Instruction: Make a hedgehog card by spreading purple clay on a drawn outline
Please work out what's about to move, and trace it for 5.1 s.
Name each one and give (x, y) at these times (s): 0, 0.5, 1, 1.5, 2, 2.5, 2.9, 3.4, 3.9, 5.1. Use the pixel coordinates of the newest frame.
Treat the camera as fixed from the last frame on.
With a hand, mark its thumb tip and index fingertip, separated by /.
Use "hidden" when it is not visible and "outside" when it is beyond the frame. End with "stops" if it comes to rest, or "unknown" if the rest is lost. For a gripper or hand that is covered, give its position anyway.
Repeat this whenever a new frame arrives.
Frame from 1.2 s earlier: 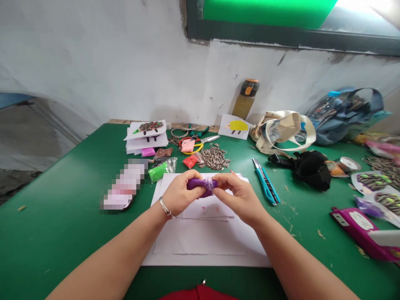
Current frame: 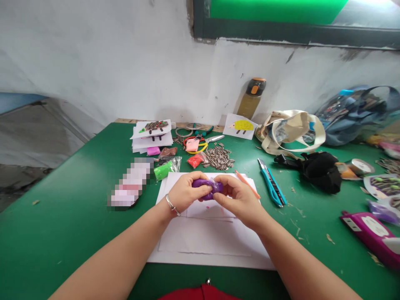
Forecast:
plastic bag of purple clay: (206, 187) (207, 188) (211, 189) (208, 188) (208, 187) (208, 188) (205, 184) (204, 182) (201, 176) (205, 183)
piece of purple clay: hidden hidden hidden hidden hidden hidden hidden (226, 186) (233, 178) (227, 201)
left hand: (214, 188)/(210, 187) (213, 188)/(212, 187) (220, 193)/(217, 189) (216, 189)/(213, 188) (214, 185)/(212, 185) (215, 186)/(213, 186) (213, 182)/(209, 181) (219, 188)/(213, 180) (215, 180)/(207, 174) (218, 190)/(215, 184)
right hand: (215, 195)/(212, 184) (214, 196)/(212, 186) (218, 196)/(220, 192) (215, 196)/(213, 190) (215, 197)/(210, 192) (216, 201)/(215, 198) (213, 196)/(212, 193) (215, 189)/(219, 188) (228, 177)/(231, 171) (215, 190)/(222, 199)

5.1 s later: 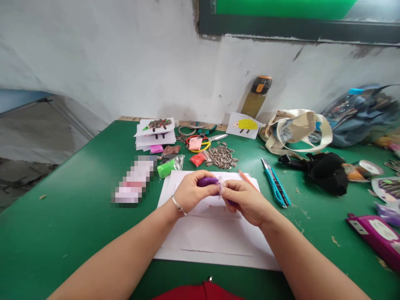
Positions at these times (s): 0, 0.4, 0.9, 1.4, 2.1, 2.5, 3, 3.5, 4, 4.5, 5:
plastic bag of purple clay: (209, 182) (214, 185) (212, 193) (213, 197) (214, 199) (212, 192) (213, 196) (209, 195) (189, 168) stops
piece of purple clay: (231, 200) (239, 187) (233, 194) (236, 207) (236, 199) (237, 195) (237, 203) (235, 206) (229, 182) (228, 182) hidden
left hand: (221, 188)/(218, 182) (224, 193)/(222, 187) (222, 202)/(219, 195) (222, 204)/(220, 202) (224, 210)/(222, 207) (223, 198)/(219, 198) (224, 188)/(218, 198) (219, 183)/(213, 192) (194, 166)/(194, 162) (188, 164)/(188, 154) (211, 167)/(225, 177)
right hand: (219, 188)/(225, 198) (226, 186)/(233, 197) (220, 194)/(229, 206) (218, 193)/(230, 208) (219, 202)/(229, 208) (220, 196)/(226, 206) (222, 193)/(224, 202) (221, 191)/(227, 202) (227, 184)/(224, 179) (225, 183)/(223, 181) (216, 192)/(207, 189)

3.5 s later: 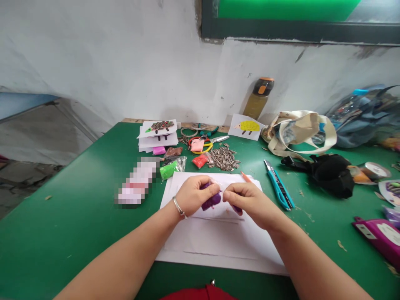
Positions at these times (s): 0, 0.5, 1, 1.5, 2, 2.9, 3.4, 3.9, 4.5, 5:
plastic bag of purple clay: (211, 197) (191, 169) stops
piece of purple clay: (238, 208) (231, 184) (231, 184) hidden hidden (205, 186) hidden hidden hidden (227, 190)
left hand: (222, 184)/(215, 194) (196, 168)/(196, 164) (190, 165)/(190, 155) (214, 169)/(228, 179) (212, 171)/(220, 185) (206, 166)/(212, 178) (216, 174)/(215, 183) (221, 177)/(218, 192) (214, 168)/(230, 179) (214, 170)/(227, 182)
right hand: (223, 193)/(229, 205) (229, 186)/(227, 180) (228, 185)/(226, 183) (219, 194)/(209, 191) (209, 201)/(205, 187) (214, 199)/(208, 187) (213, 198)/(204, 187) (216, 197)/(208, 190) (215, 198)/(204, 188) (225, 191)/(218, 187)

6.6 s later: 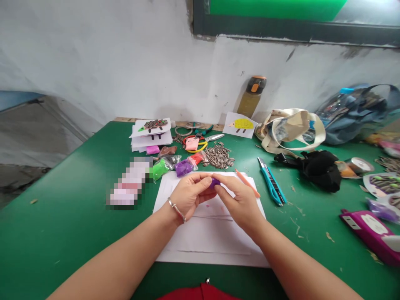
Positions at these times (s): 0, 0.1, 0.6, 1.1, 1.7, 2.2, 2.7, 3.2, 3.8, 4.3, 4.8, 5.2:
piece of purple clay: (214, 182) (215, 182) (216, 182) (216, 184) (215, 187) (213, 191) (212, 189) (215, 189) (215, 188) (216, 194) (217, 192) (214, 191)
left hand: (217, 178)/(216, 176) (217, 178)/(213, 175) (219, 182)/(218, 183) (220, 184)/(215, 184) (220, 185)/(216, 188) (222, 189)/(216, 192) (218, 180)/(218, 184) (221, 188)/(216, 190) (218, 190)/(214, 179) (221, 196)/(216, 197) (221, 186)/(215, 194) (221, 188)/(213, 196)
right hand: (217, 187)/(211, 176) (218, 186)/(210, 177) (216, 188)/(212, 176) (218, 185)/(214, 178) (219, 180)/(219, 196) (216, 182)/(220, 196) (214, 186)/(217, 197) (214, 187)/(214, 196) (219, 183)/(219, 190) (216, 188)/(217, 195) (217, 183)/(216, 192) (214, 189)/(214, 190)

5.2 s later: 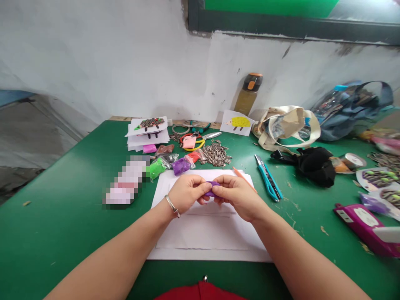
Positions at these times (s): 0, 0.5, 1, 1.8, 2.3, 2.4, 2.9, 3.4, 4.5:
piece of purple clay: (211, 188) (211, 185) (212, 183) (211, 183) (214, 190) (214, 191) (210, 186) (210, 179) (213, 179)
left hand: (217, 185)/(210, 194) (217, 188)/(214, 188) (218, 188)/(214, 187) (213, 184)/(211, 184) (216, 186)/(213, 187) (217, 189)/(214, 189) (214, 179)/(209, 185) (213, 177)/(209, 182) (215, 181)/(212, 185)
right hand: (211, 187)/(211, 188) (214, 183)/(213, 180) (211, 188)/(215, 193) (212, 188)/(213, 195) (214, 185)/(217, 193) (214, 186)/(217, 195) (215, 181)/(218, 190) (215, 179)/(213, 182) (213, 181)/(219, 189)

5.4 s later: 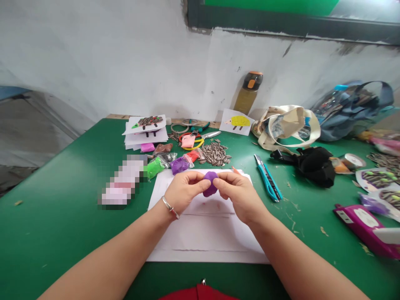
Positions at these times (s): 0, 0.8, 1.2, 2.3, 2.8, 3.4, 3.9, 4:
piece of purple clay: (210, 183) (210, 191) (208, 194) (212, 189) (209, 191) (208, 190) (212, 186) (212, 186)
right hand: (213, 179)/(213, 184) (215, 179)/(215, 185) (212, 183)/(211, 186) (215, 182)/(214, 183) (212, 186)/(212, 183) (211, 188)/(213, 190) (213, 183)/(212, 187) (213, 183)/(211, 187)

